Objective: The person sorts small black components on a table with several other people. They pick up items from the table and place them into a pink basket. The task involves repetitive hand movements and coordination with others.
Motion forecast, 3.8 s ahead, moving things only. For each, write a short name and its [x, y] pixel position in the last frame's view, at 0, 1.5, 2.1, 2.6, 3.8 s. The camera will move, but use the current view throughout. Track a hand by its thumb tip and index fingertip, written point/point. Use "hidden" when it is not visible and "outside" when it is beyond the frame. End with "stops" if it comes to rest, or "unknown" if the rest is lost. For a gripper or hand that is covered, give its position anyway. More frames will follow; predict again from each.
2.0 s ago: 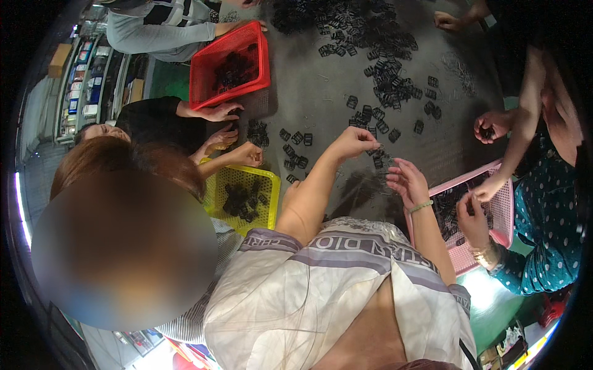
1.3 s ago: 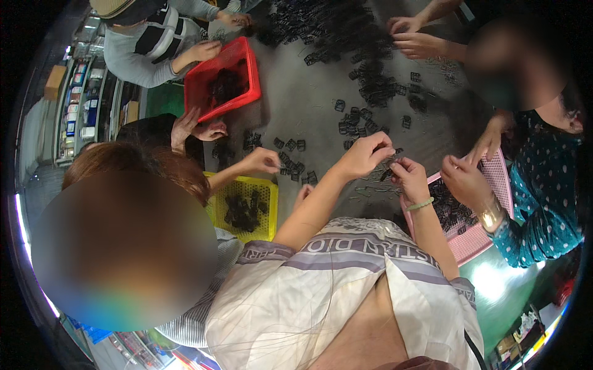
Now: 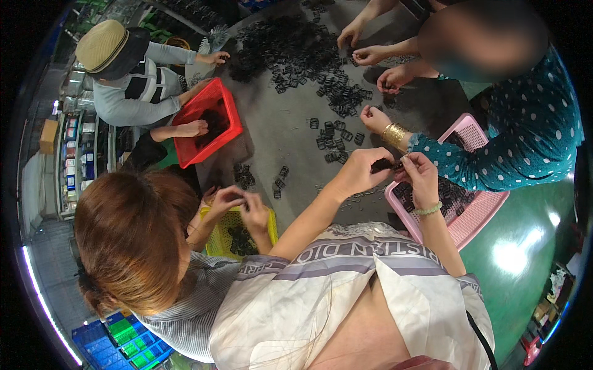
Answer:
left hand: [388, 173]/[392, 161] [345, 161]/[337, 158] [359, 160]/[357, 157] [360, 174]/[358, 168] [367, 153]/[367, 152]
right hand: [404, 159]/[402, 160] [376, 185]/[373, 175] [375, 162]/[367, 169] [371, 169]/[371, 164] [373, 159]/[366, 168]

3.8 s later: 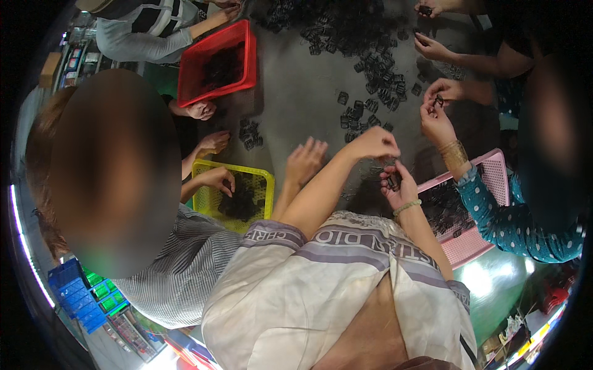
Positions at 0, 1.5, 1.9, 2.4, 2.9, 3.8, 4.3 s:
bunch of black plastic clips: [394, 180] [404, 161] [402, 168] [393, 170] [394, 173] [412, 166] [401, 171]
small black plastic clip: hidden hidden [357, 139] [347, 140] [369, 149] hidden hidden
small black plastic clip: hidden hidden hidden hidden hidden [381, 142] [386, 154]
left hand: [394, 154]/[393, 152] [395, 151]/[390, 137] [362, 152]/[353, 138] [352, 145]/[344, 130] [366, 148]/[364, 142] [379, 156]/[378, 150] [385, 154]/[385, 144]
right hand: [398, 162]/[388, 169] [413, 142]/[405, 144] [405, 152]/[399, 156] [394, 153]/[389, 155] [386, 164]/[384, 159] [400, 162]/[399, 155] [387, 167]/[388, 166]

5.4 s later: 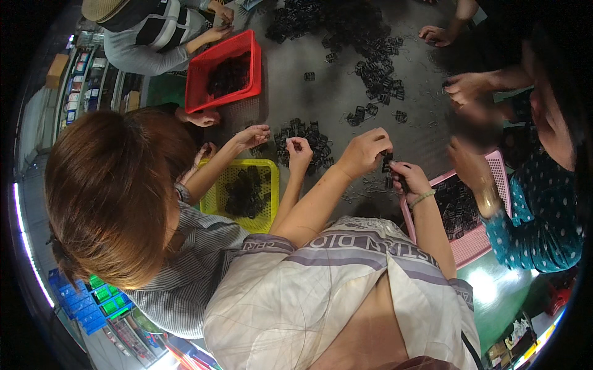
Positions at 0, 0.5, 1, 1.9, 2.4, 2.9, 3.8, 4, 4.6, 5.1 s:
bunch of black plastic clips: [400, 180] [404, 180] [411, 176] hidden hidden hidden hidden hidden hidden hidden
small black plastic clip: hidden [369, 143] [386, 151] [393, 157] [381, 149] hidden hidden hidden hidden hidden
bunch of black plastic clips: hidden hidden hidden hidden hidden [400, 170] [388, 165] [390, 167] [394, 168] [394, 160]
left hand: [381, 152]/[389, 147] [380, 151]/[377, 146] [384, 154]/[383, 148] [396, 155]/[397, 150] [379, 148]/[381, 139] [362, 128]/[363, 118] [379, 137]/[380, 133] [379, 137]/[381, 133] [379, 138]/[379, 131] [383, 146]/[376, 146]
right hand: [392, 163]/[392, 169] [397, 162]/[399, 169] [415, 161]/[412, 163] [423, 154]/[413, 156] [398, 153]/[396, 156] [402, 154]/[396, 160] [383, 151]/[380, 152] [383, 152]/[382, 154] [399, 152]/[393, 156] [398, 143]/[393, 146]

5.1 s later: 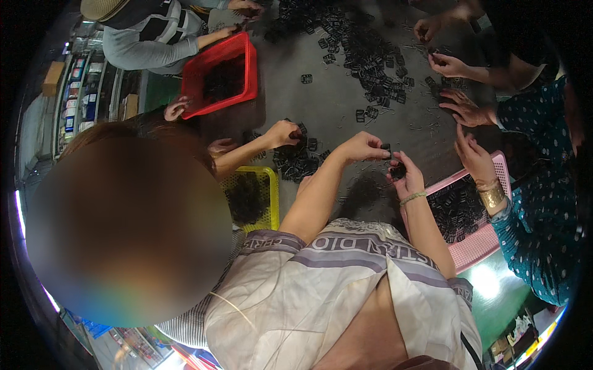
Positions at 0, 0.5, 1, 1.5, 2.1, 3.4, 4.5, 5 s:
bunch of black plastic clips: [397, 171] [396, 175] [400, 173] [411, 179] [400, 182] hidden hidden hidden
left hand: [386, 157]/[380, 156] [384, 169]/[382, 166] [383, 161]/[382, 156] [365, 151]/[364, 140] [386, 172]/[389, 168] [374, 154]/[373, 152] [369, 165]/[367, 157] [383, 172]/[392, 161]
right hand: [402, 154]/[397, 156] [392, 157]/[392, 159] [403, 156]/[400, 161] [410, 162]/[408, 163] [401, 161]/[395, 164] [392, 179]/[397, 165] [407, 150]/[413, 156] [419, 149]/[420, 154]

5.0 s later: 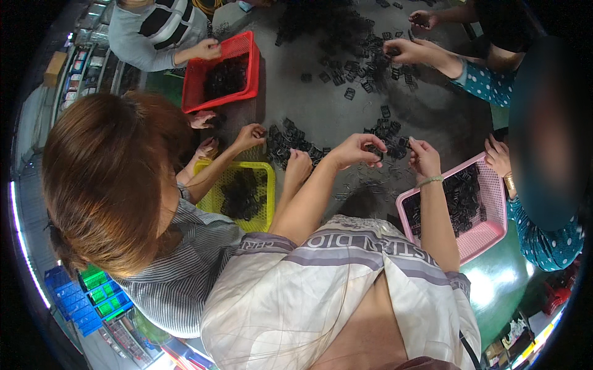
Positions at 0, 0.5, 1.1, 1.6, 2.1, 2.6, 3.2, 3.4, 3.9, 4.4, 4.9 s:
bunch of black plastic clips: hidden [404, 162] [399, 165] [402, 166] [416, 170] hidden hidden hidden hidden hidden hidden
left hand: [377, 160]/[385, 150] [401, 159]/[409, 154] [400, 158]/[398, 149] [384, 161]/[384, 152] [395, 156]/[391, 148] [398, 152]/[397, 148] [399, 144]/[398, 148] [397, 147]/[397, 151] [393, 144]/[393, 146] [394, 159]/[392, 150] [396, 158]/[395, 154]
right hand: [410, 139]/[412, 145] [406, 143]/[402, 143] [406, 142]/[404, 146] [408, 138]/[407, 143] [411, 143]/[411, 150] [417, 149]/[417, 156] [411, 171]/[414, 154] [398, 163]/[395, 155] [399, 157]/[402, 157] [410, 150]/[410, 153] [411, 152]/[411, 155]

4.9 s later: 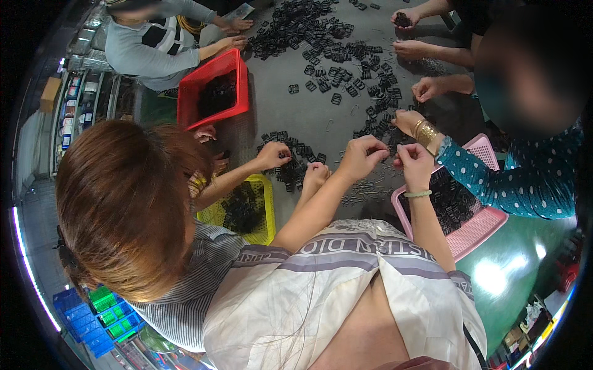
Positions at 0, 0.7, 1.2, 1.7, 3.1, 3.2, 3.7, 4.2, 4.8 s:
small black plastic clip: [392, 155] [387, 152] [407, 146] hidden hidden hidden hidden hidden hidden
bunch of black plastic clips: hidden hidden hidden hidden [385, 155] [384, 153] [371, 141] [369, 138] hidden
small black plastic clip: hidden hidden hidden hidden hidden [341, 104] [344, 115] [343, 120] hidden
left hand: [384, 154]/[384, 151] [384, 143]/[382, 144] [376, 136]/[376, 139] [365, 160]/[366, 151] [342, 103]/[334, 91] [344, 109]/[338, 98] [343, 121]/[338, 119] [341, 123]/[337, 120] [303, 91]/[291, 90]
right hand: [399, 146]/[400, 150] [389, 159]/[391, 152] [406, 148]/[405, 145] [424, 192]/[430, 190] [383, 140]/[383, 147] [384, 139]/[382, 144] [363, 130]/[361, 127] [360, 137]/[360, 141] [369, 158]/[371, 158]

